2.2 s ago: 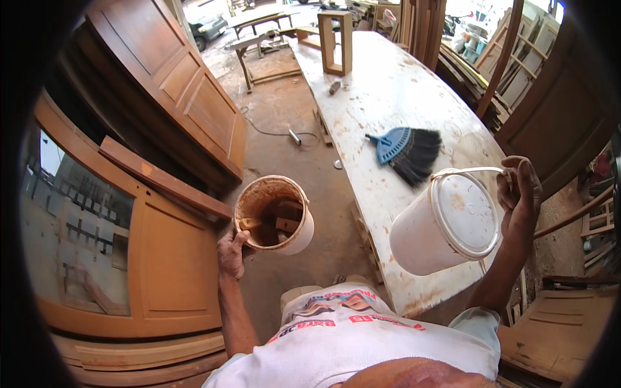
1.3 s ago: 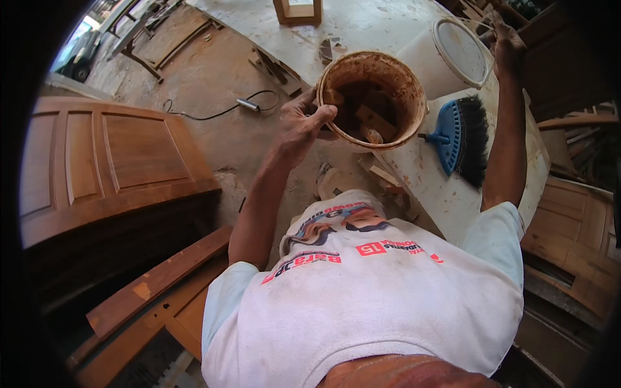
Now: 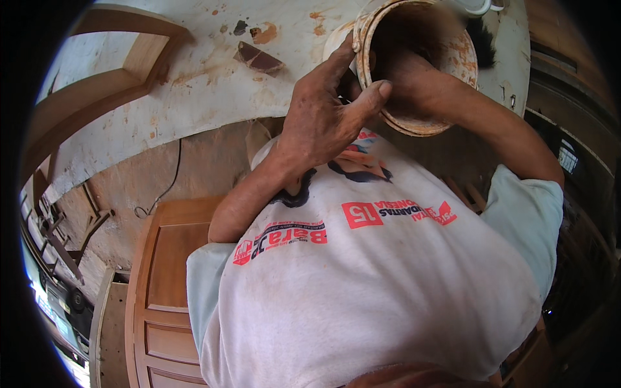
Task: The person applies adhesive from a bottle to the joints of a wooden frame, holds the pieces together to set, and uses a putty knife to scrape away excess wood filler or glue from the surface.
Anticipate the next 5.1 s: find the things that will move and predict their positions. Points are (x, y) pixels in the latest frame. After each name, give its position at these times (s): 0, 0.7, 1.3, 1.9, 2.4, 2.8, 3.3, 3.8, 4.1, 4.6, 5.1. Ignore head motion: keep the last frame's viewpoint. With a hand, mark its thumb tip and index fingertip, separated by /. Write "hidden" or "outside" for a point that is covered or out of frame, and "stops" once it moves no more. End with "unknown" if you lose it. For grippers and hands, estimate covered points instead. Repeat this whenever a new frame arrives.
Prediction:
small white glue bottle with long nozzle: hidden hidden hidden (396, 52) (397, 49) (399, 47) (403, 40) (302, 24) (301, 62) (255, 91) (229, 147)
left hand: (387, 90)/(360, 40) (378, 83)/(351, 40) (377, 88)/(349, 42) (370, 95)/(396, 56) (401, 47)/(406, 33) (408, 42)/(416, 7) (415, 68)/(398, 31) (298, 58)/(314, 24) (299, 74)/(298, 35) (302, 79)/(300, 36) (286, 119)/(288, 102)
right hand: (362, 90)/(355, 79) (363, 87)/(348, 82) (394, 76)/(396, 66) (397, 37)/(406, 38) (392, 73)/(380, 64) (377, 79)/(370, 76) (449, 23)/(421, 5) (317, 29)/(312, 4) outside (414, 25)/(401, 4) (369, 64)/(375, 70)

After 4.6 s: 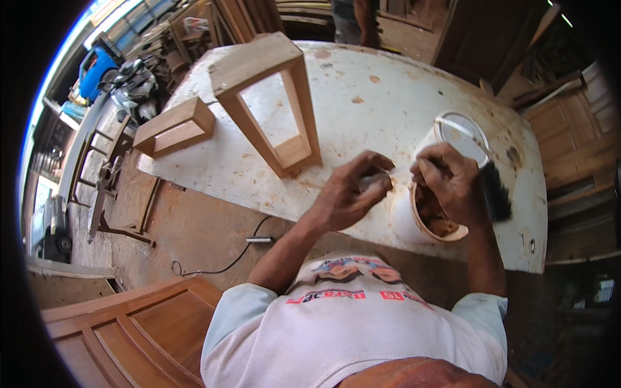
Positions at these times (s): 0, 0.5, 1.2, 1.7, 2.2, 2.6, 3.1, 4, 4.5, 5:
small white glue bottle with long nozzle: (372, 182) (355, 197) (329, 219) (331, 213) (334, 192) (340, 187) (307, 166) (300, 65) (312, 56) (290, 46)
wooden box frame with chipped corners: (270, 107) (270, 107) (270, 107) (270, 107) (270, 107) (270, 107) (270, 107) (298, 78) stops
left hand: (389, 181)/(391, 168) (380, 193)/(381, 192) (353, 186)/(356, 198) (337, 168)/(355, 179) (315, 148)/(339, 151) (305, 141)/(324, 144) (226, 131)/(243, 116) (244, 98)/(228, 81) (242, 102)/(231, 83) (243, 102)/(233, 83)
right hand: (423, 163)/(421, 158) (411, 179)/(411, 176) (405, 190)/(408, 187) (388, 179)/(393, 179) (347, 195)/(337, 185) (348, 193)/(349, 184) (302, 181)/(309, 162) (299, 71)/(304, 56) (311, 61)/(317, 48) (286, 44)/(293, 39)

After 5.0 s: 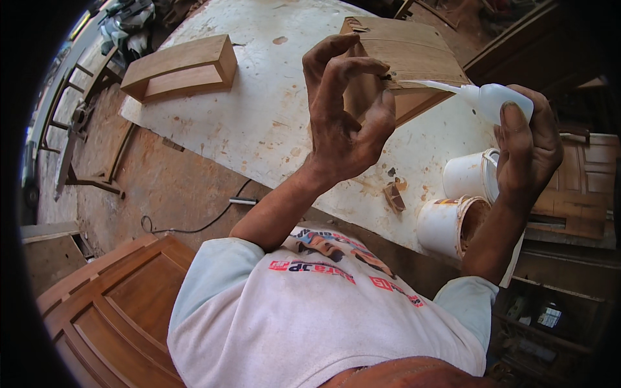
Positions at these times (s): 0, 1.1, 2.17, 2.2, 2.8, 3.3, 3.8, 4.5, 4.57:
small white glue bottle with long nozzle: (503, 103) (504, 86) (505, 78) (505, 79) (510, 87) (509, 85) (506, 81) (506, 83) (510, 84)
wooden box frame with chipped corners: (400, 76) (387, 83) (385, 83) (385, 83) (386, 84) (385, 84) (381, 81) (371, 82) (371, 80)
left hand: (383, 99)/(383, 67) (388, 99)/(383, 65) (387, 95)/(377, 54) (387, 95)/(377, 52) (387, 92)/(375, 54) (387, 91)/(376, 54) (372, 101)/(369, 54) (369, 107)/(357, 45) (381, 121)/(346, 41)
right hand: (509, 106)/(504, 94) (507, 85)/(507, 72) (509, 71)/(505, 64) (510, 73)/(505, 66) (516, 80)/(509, 72) (515, 79)/(509, 71) (508, 76)/(504, 65) (509, 77)/(506, 65) (515, 79)/(511, 68)

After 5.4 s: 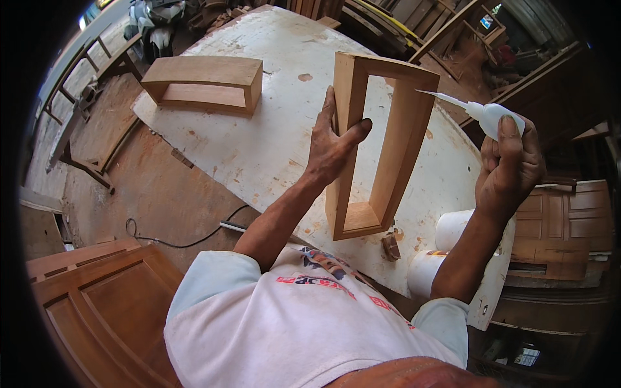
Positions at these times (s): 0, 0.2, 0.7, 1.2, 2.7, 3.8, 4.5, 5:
small white glue bottle with long nozzle: (498, 120) (447, 87) (380, 85) (359, 83) (310, 96) (315, 95) (315, 97) (327, 101)
wooden box frame with chipped corners: (378, 145) (368, 160) (341, 171) (332, 175) (323, 171) (324, 173) (326, 176) (328, 179)
left hand: (369, 127)/(328, 93) (358, 136)/(323, 116) (328, 138)/(299, 135) (317, 159)/(289, 148) (289, 120)/(274, 114) (289, 121)/(274, 116) (296, 133)/(271, 139) (310, 153)/(279, 141)
right hand: (508, 120)/(498, 116) (453, 85)/(444, 88) (382, 80)/(380, 87) (361, 79)/(361, 89) (307, 92)/(313, 100) (312, 91)/(317, 99) (312, 92)/(317, 102) (329, 96)/(330, 104)

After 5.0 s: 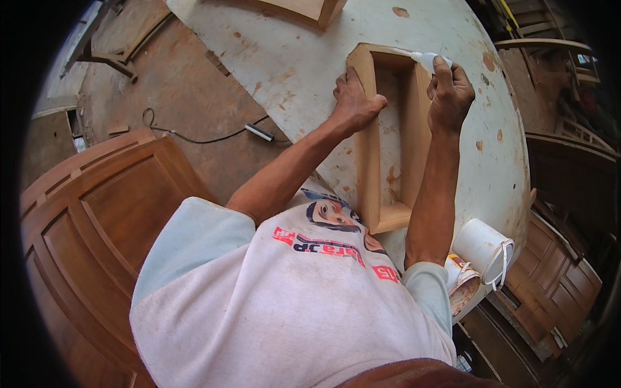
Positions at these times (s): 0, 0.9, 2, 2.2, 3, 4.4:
small white glue bottle with long nozzle: (434, 62) (580, 242) (568, 232) (567, 229) (569, 237) (565, 239)
wooden box frame with chipped corners: (390, 139) (507, 190) (496, 240) (495, 239) (501, 240) (491, 222)
left hand: (382, 103)/(348, 72) (456, 168)/(504, 136) (496, 271)/(525, 159) (498, 273)/(519, 152) (493, 256)/(526, 157) (535, 197)/(534, 174)
right hand: (439, 59)/(434, 66) (575, 259)/(584, 230) (566, 245)/(565, 223) (565, 244)/(564, 221) (565, 248)/(563, 231) (563, 253)/(565, 229)

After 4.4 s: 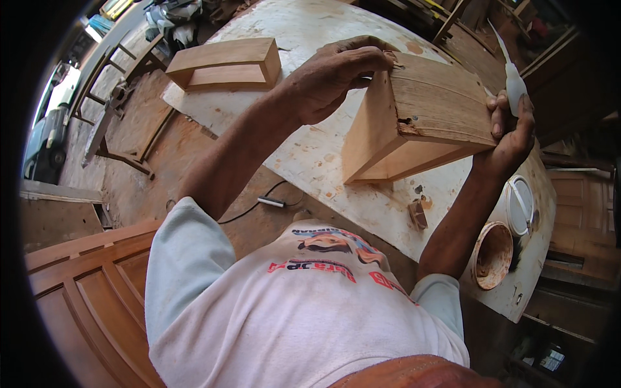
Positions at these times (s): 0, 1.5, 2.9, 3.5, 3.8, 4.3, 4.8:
small white glue bottle with long nozzle: (515, 89) (517, 93) (521, 81) (488, 79) (442, 71) (440, 68) (434, 67)
wooden box frame with chipped corners: (415, 121) (416, 120) (405, 112) (405, 112) (398, 108) stops
left hand: (387, 58)/(399, 56) (382, 79)/(390, 65) (395, 69)/(405, 71) (396, 74)/(412, 70) (396, 75)/(406, 64) (390, 85)/(392, 65) (395, 74)/(392, 65)
right hand: (524, 100)/(510, 85) (526, 103)/(512, 86) (519, 91)/(521, 66) (478, 92)/(482, 65) (435, 85)/(438, 60) (434, 79)/(438, 58) (426, 80)/(432, 55)

